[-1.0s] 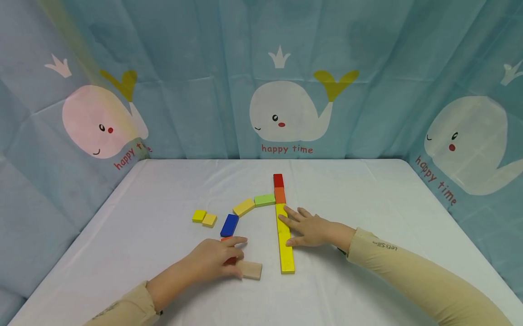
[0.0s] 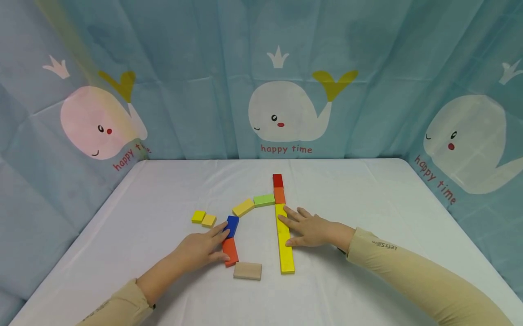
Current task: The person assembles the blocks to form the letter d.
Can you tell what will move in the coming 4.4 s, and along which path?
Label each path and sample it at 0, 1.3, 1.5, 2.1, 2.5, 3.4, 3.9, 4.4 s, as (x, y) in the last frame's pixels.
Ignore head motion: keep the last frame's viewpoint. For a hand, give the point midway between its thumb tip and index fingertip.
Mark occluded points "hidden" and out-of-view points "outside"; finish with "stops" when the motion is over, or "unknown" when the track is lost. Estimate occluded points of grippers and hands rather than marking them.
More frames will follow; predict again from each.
pale yellow square block: (209, 220) hidden hidden hidden (210, 221) (212, 226) (229, 245) (256, 266)
left hand: (220, 248) (232, 220) (233, 221) (217, 219) (201, 224) (200, 229) (219, 249) (248, 272)

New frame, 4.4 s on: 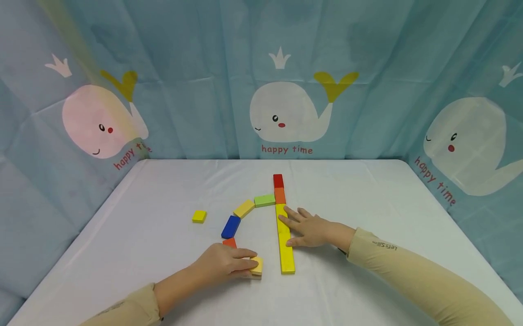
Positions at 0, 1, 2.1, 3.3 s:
pale yellow square block: (257, 265) (272, 270) stops
left hand: (248, 272) (264, 274) (255, 277) (223, 247)

